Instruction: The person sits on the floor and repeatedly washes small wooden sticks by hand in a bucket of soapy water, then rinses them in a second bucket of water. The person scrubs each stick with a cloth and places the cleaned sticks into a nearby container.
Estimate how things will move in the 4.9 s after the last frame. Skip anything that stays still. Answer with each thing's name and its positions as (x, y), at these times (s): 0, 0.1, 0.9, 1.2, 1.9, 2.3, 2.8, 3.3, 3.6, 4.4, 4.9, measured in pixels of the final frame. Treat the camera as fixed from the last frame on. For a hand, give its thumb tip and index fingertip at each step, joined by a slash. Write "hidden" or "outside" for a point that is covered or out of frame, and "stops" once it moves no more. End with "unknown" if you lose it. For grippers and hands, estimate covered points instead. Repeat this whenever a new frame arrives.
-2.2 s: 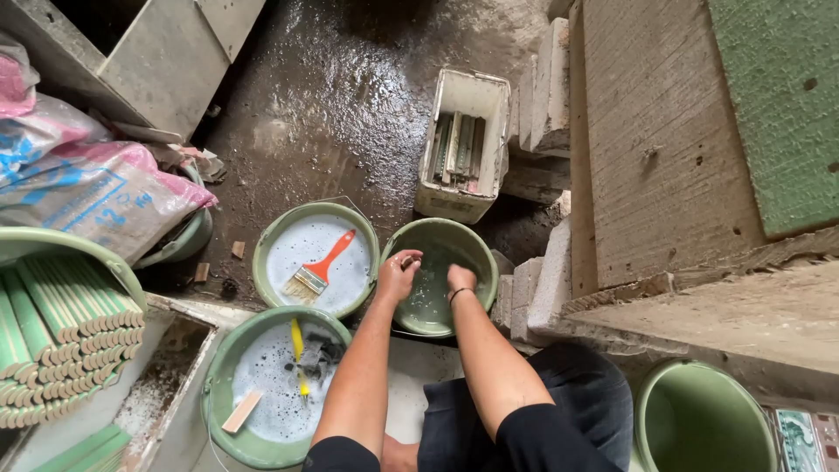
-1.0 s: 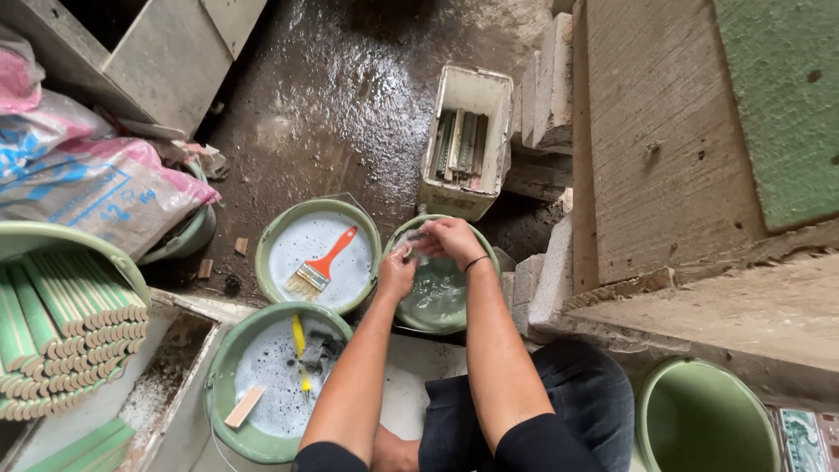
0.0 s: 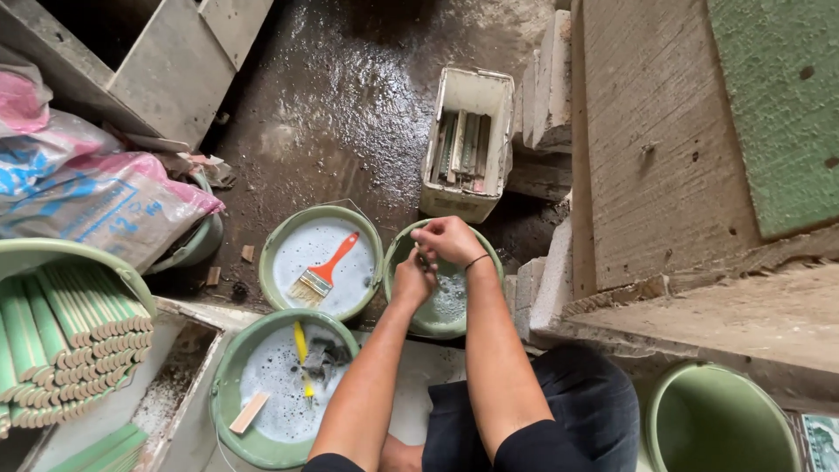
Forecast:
left hand: (433, 266)/(426, 258) (422, 270)/(426, 260) (421, 270)/(427, 261) (419, 267)/(425, 259) (425, 266)/(423, 257) (431, 263)/(424, 261) (415, 273)/(417, 246) (420, 262)/(423, 247) (420, 263)/(421, 253) (416, 268)/(417, 243) (418, 274)/(425, 258)
right hand: (413, 240)/(417, 244) (432, 223)/(430, 232) (438, 224)/(434, 234) (449, 259)/(439, 263) (455, 258)/(447, 260) (430, 225)/(428, 233) (425, 243)/(419, 254) (456, 264)/(453, 267) (409, 231)/(408, 242) (423, 231)/(412, 232) (425, 244)/(418, 254)

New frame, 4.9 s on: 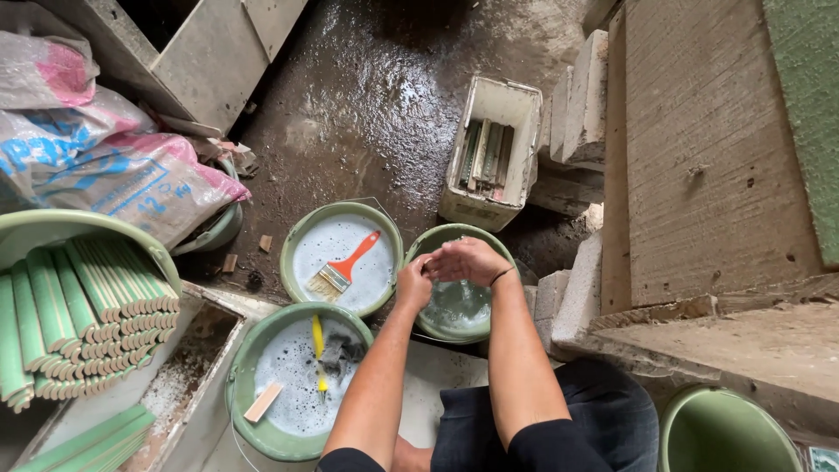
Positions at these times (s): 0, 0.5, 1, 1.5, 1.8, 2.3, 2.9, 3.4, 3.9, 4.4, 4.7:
green trim stick: (426, 267) (431, 274) (424, 271) (429, 273) (449, 259) (451, 262) (432, 276) (512, 229) (453, 324) (452, 331) (451, 324)
left hand: (429, 275)/(437, 260) (442, 276)/(434, 256) (427, 282)/(425, 249) (437, 273)/(435, 261) (465, 263)/(460, 252) (458, 270)/(476, 250) (440, 286)/(440, 278) (532, 250)/(524, 208) (459, 347)/(470, 331) (461, 332)/(465, 328) (461, 323)/(465, 314)
right hand: (440, 245)/(432, 255) (464, 272)/(465, 274) (450, 229)/(451, 229) (437, 247)/(430, 253) (502, 213)/(497, 196) (471, 253)/(467, 254) (436, 253)/(429, 253) (558, 201)/(553, 184) (487, 221)/(484, 207) (477, 225)/(473, 211) (476, 224)/(472, 212)

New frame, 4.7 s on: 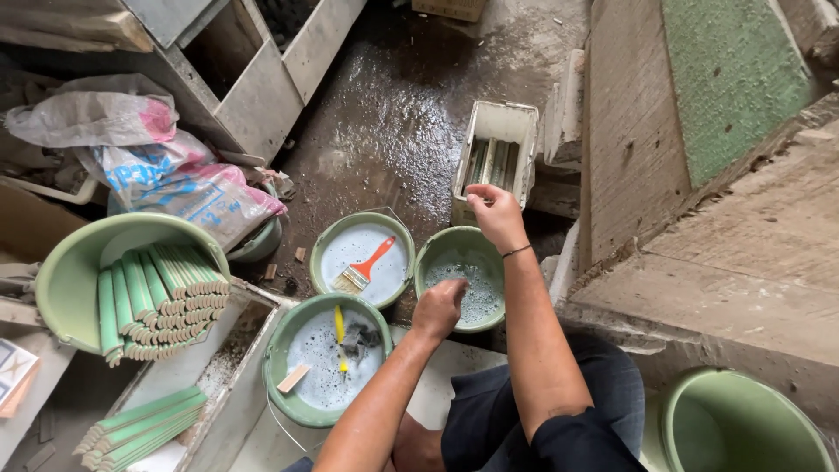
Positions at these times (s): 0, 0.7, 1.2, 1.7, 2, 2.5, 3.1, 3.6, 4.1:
green trim stick: (458, 291) (439, 287) (375, 278) (119, 276) (147, 298) (157, 283) (151, 278) (151, 274) (158, 272)
left hand: (465, 289)/(469, 282) (444, 288)/(447, 283) (380, 285)/(370, 276) (89, 305)/(83, 297) (157, 319)/(138, 321) (182, 304)/(156, 297) (161, 307)/(144, 292) (161, 293)/(160, 310) (178, 302)/(166, 296)
right hand: (467, 197)/(465, 188) (469, 201)/(466, 191) (466, 202)/(465, 192) (462, 204)/(459, 201) (458, 208)/(456, 205) (455, 211)/(453, 209) stops

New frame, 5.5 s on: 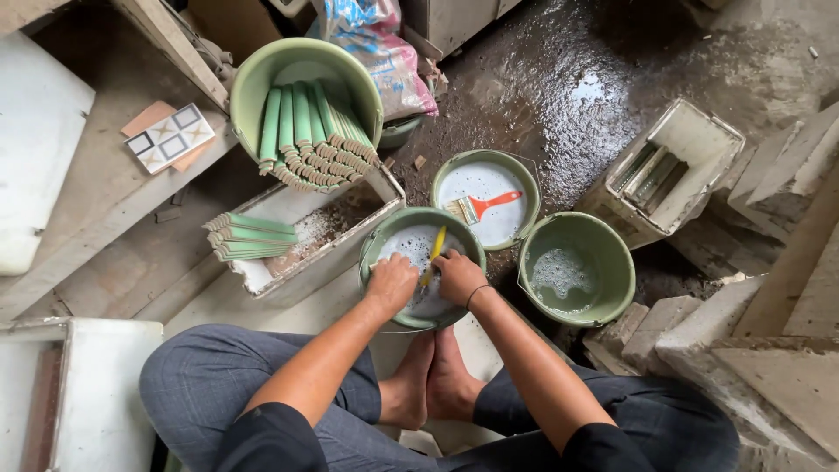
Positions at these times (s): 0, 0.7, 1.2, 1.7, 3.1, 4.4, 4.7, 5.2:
trim stick with tan back: hidden hidden (397, 244) (414, 240) (421, 239) (431, 237) (430, 242) (429, 234)
grey scrubbing cloth: (447, 262) (438, 274) (439, 251) (432, 242) stops
left hand: (409, 274)/(409, 275) (419, 244)/(409, 235) (406, 242)/(402, 237) (417, 235)/(421, 229) (417, 249)/(427, 244) (422, 245)/(433, 232) (424, 244)/(434, 238) (425, 246)/(431, 259)
right hand: (441, 284)/(435, 267) (440, 277)/(442, 275) (434, 247)/(432, 245) (432, 253)/(434, 230) (430, 245)/(424, 222) (440, 229)/(436, 233) (434, 230)/(434, 230) (434, 232)/(438, 248)

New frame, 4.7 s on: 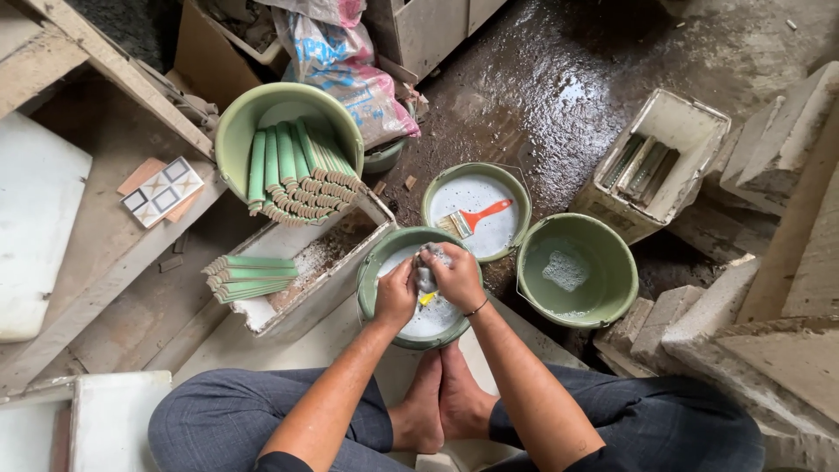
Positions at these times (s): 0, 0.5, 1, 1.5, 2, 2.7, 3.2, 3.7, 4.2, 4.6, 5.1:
trim stick with tan back: (419, 265) (419, 256) (432, 260) (427, 254) (428, 255) (433, 259) (438, 272) (442, 276) stops
grey scrubbing cloth: (429, 265) (427, 266) (439, 268) (434, 257) (436, 257) (444, 259) (457, 254) (469, 240) (474, 247) stops
left hand: (414, 268)/(423, 260) (416, 269)/(424, 281) (418, 279)/(429, 288) (422, 282)/(427, 285) (423, 273)/(427, 282) (423, 281)/(421, 289) (431, 285)/(431, 296) (433, 298)/(435, 312) (432, 309)/(428, 320) (428, 310)/(424, 321) (434, 304)/(432, 316)
right hand: (421, 253)/(422, 252) (423, 255)/(428, 269) (436, 248)/(435, 265) (417, 260)/(422, 261) (414, 265)/(424, 260) (426, 256)/(429, 258) (448, 243)/(446, 244) (457, 244)/(455, 244) (469, 241)/(461, 246) (466, 233)/(462, 237) (471, 230)/(466, 232)

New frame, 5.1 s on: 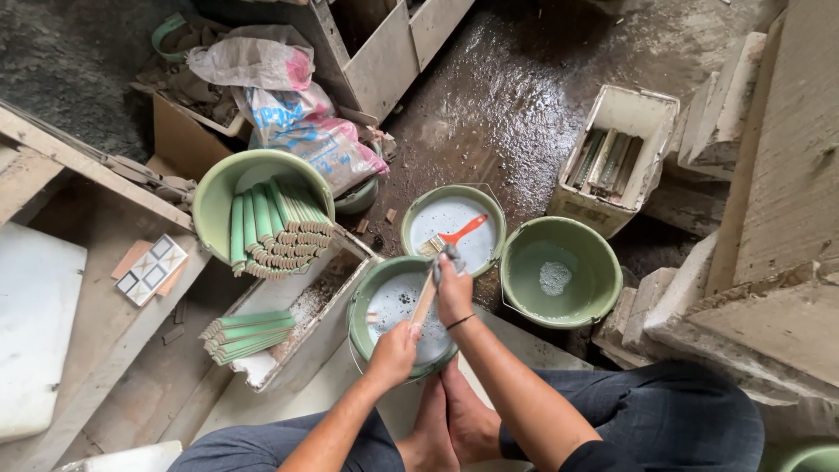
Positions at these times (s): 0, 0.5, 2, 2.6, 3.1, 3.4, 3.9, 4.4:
trim stick with tan back: (423, 303) (419, 302) (355, 244) (368, 278) (377, 288) (380, 295) (385, 292) (391, 290)
grey scrubbing cloth: (448, 261) (443, 261) (391, 286) (430, 262) (409, 272) (408, 277) (410, 275) (416, 272)
left hand: (414, 327)/(416, 338) (410, 323)/(413, 334) (339, 214)/(342, 227) (338, 280)/(297, 255) (378, 283)/(374, 300) (379, 288)/(374, 308) (381, 284)/(382, 307) (387, 286)/(392, 303)
right hand: (438, 250)/(436, 252) (432, 256)/(431, 257) (378, 298)/(382, 299) (418, 253)/(417, 263) (404, 265)/(402, 279) (405, 264)/(395, 281) (404, 264)/(394, 274) (417, 256)/(406, 268)

